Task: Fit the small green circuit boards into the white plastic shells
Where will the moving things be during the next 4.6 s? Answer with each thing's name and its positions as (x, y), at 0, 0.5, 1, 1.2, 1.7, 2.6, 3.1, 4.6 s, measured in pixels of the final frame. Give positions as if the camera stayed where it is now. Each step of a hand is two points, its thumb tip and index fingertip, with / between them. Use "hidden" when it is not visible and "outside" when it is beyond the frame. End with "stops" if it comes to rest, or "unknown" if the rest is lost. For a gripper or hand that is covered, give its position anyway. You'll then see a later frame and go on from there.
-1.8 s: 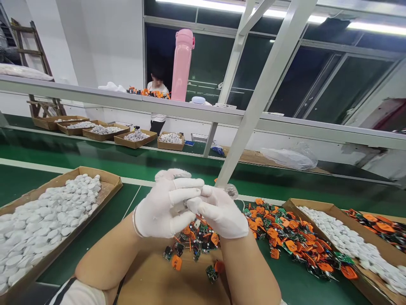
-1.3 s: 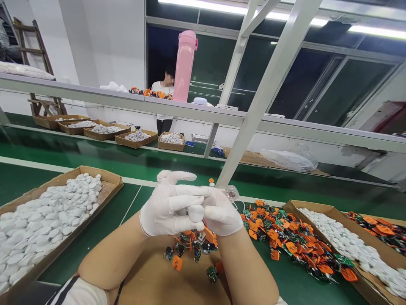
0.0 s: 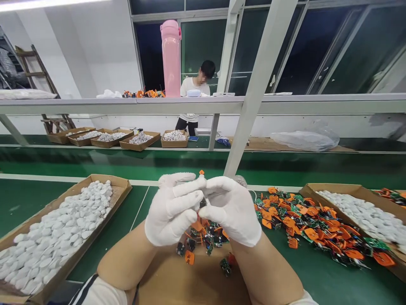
green circuit board with orange plug: (201, 210) (207, 208) (200, 204) (197, 200) (199, 200) (191, 208) (205, 208) (195, 219)
white plastic shell: (209, 202) (217, 204) (206, 199) (202, 196) (192, 191) (194, 208) (196, 202) (185, 206)
left hand: (196, 214)/(207, 195) (195, 208)/(203, 194) (196, 199)/(200, 184) (194, 194)/(200, 182) (195, 196)/(202, 178) (196, 210)/(192, 208) (204, 210)/(198, 207) (200, 215)/(201, 195)
right hand: (198, 213)/(203, 187) (199, 218)/(208, 189) (196, 202)/(207, 184) (195, 197)/(204, 182) (201, 187)/(201, 179) (194, 216)/(198, 217) unknown

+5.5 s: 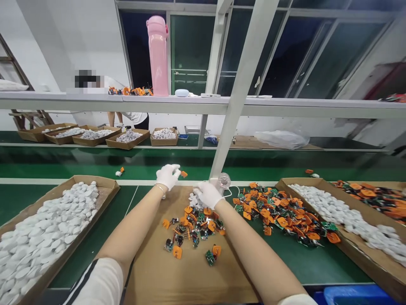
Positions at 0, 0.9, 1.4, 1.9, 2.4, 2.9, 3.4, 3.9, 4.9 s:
green circuit board with orange plug: (182, 174) (111, 173) stops
white plastic shell: (176, 173) (112, 173) stops
green circuit board with orange plug: (171, 222) (171, 222) (171, 222) (171, 222) (171, 222) (171, 222) (172, 218) (171, 219) (178, 212)
white plastic shell: hidden hidden (188, 207) (184, 208) (183, 212) (192, 206) (186, 212) (189, 219) (185, 217)
left hand: (179, 171)/(179, 166) (168, 199)/(165, 196) (172, 199)/(170, 198) (179, 206)/(178, 199) (183, 213)/(180, 209) (174, 208)/(175, 205) (172, 221)/(179, 219) (169, 223)/(180, 221) (180, 219)/(178, 210)

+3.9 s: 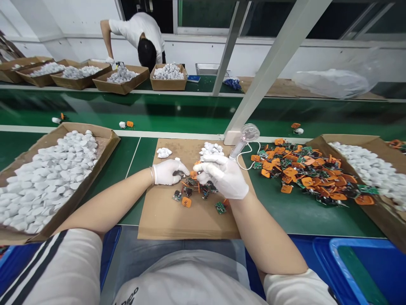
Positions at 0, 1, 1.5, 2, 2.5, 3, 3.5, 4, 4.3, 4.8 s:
green circuit board with orange plug: (179, 174) (189, 169) (184, 175) (179, 179) (180, 175) (179, 180) (183, 180) (200, 176) (207, 180) (206, 181)
white plastic shell: (202, 176) (198, 174) (196, 179) (192, 178) (193, 179) (192, 184) (192, 182) (198, 177) (193, 179) (195, 182)
left hand: (177, 176)/(188, 174) (191, 175)/(187, 166) (188, 180)/(184, 173) (188, 185)/(187, 177) (189, 183)/(190, 172) (189, 184)/(193, 177) (198, 192)/(199, 169) (199, 185)/(207, 164) (203, 185)/(212, 168) (202, 188)/(207, 176)
right hand: (205, 164)/(204, 158) (200, 170)/(200, 165) (196, 176)/(198, 171) (195, 180)/(196, 172) (192, 180)/(196, 176) (189, 181)/(194, 172) (188, 183)/(194, 170) (197, 177)/(197, 163) (200, 180)/(196, 171) (198, 183)/(195, 169)

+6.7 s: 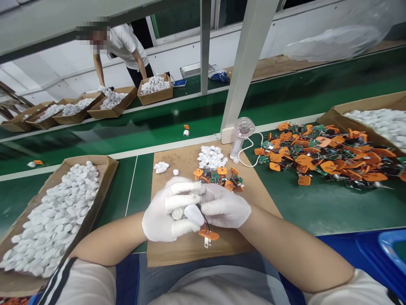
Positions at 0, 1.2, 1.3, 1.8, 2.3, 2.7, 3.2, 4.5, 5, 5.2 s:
green circuit board with orange plug: (203, 225) (194, 218) (195, 211) (196, 210) (200, 214) (191, 222) (179, 216) (193, 222) (192, 239) (180, 217)
white plastic shell: (193, 214) (187, 212) (186, 207) (188, 207) (189, 206) (187, 204) (186, 203) (185, 212) (184, 221) (181, 208)
left hand: (200, 221)/(201, 200) (195, 233)/(199, 196) (189, 220)/(195, 196) (191, 217)/(195, 197) (198, 215)/(196, 192) (197, 208)/(195, 188) (196, 211)/(197, 196) (197, 218)/(191, 202) (199, 224)/(199, 205) (190, 216)/(201, 195)
right hand: (203, 212)/(199, 216) (191, 221)/(200, 207) (190, 217)/(203, 203) (190, 215)/(204, 203) (193, 208)/(201, 199) (195, 201)/(198, 197) (186, 208)/(189, 213) (192, 206)/(189, 211) (193, 220)/(189, 211) (189, 213)/(190, 202)

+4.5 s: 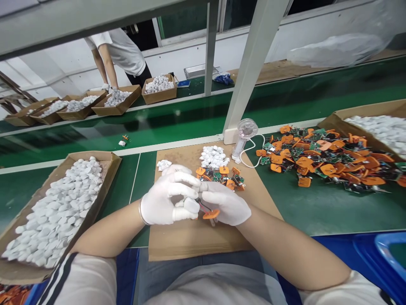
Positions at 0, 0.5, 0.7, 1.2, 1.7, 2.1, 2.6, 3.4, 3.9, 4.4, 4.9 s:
green circuit board with orange plug: (205, 208) (203, 224) (193, 204) (196, 197) hidden (160, 136) (142, 140) stops
white plastic shell: (192, 205) (191, 213) (188, 201) (189, 192) (192, 192) (141, 183) (40, 165) stops
white plastic shell: hidden hidden hidden hidden hidden hidden hidden (196, 174) (212, 163) (200, 188) (204, 200)
left hand: (201, 213)/(196, 198) (203, 219)/(204, 200) (195, 210)/(206, 190) (193, 191)/(196, 175) (196, 194)/(195, 169) (161, 134)/(158, 134) (177, 162)/(176, 155) (192, 176)/(193, 172) (196, 185)/(200, 176) (196, 183)/(190, 165) (201, 189)/(202, 171)
right hand: (198, 200)/(193, 206) (199, 213)/(194, 206) (194, 208)/(194, 197) (193, 196)/(199, 185) (204, 177)/(202, 177) (214, 159)/(205, 154) (208, 161)/(204, 159) (196, 180)/(193, 172) (206, 162)/(207, 156) (208, 217)/(190, 161) (211, 204)/(194, 166)

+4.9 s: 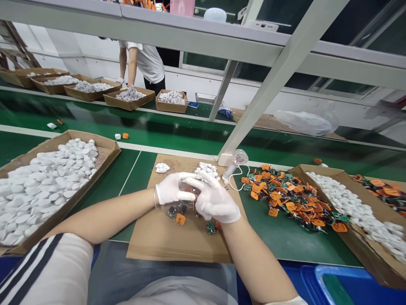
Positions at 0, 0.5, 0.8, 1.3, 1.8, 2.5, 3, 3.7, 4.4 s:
green circuit board with orange plug: (189, 186) (187, 184) (189, 176) (190, 189) (189, 189) (189, 192) (190, 192) (192, 188) (192, 196)
white plastic shell: (200, 203) (208, 187) (207, 179) (203, 184) (201, 187) (200, 190) (199, 191) (196, 183) (195, 188)
left hand: (195, 196)/(199, 180) (190, 187)/(188, 185) (188, 175)/(186, 174) (190, 191)/(190, 177) (187, 187)/(186, 179) (188, 190)/(187, 182) (188, 191)/(187, 183) (192, 190)/(188, 179) (191, 196)/(192, 191)
right hand: (207, 207)/(197, 174) (210, 176)/(211, 176) (203, 177)/(201, 175) (189, 190)/(194, 175) (197, 183)/(197, 176) (201, 184)/(200, 177) (200, 183)/(201, 177) (197, 186)/(194, 184) (194, 197)/(197, 185)

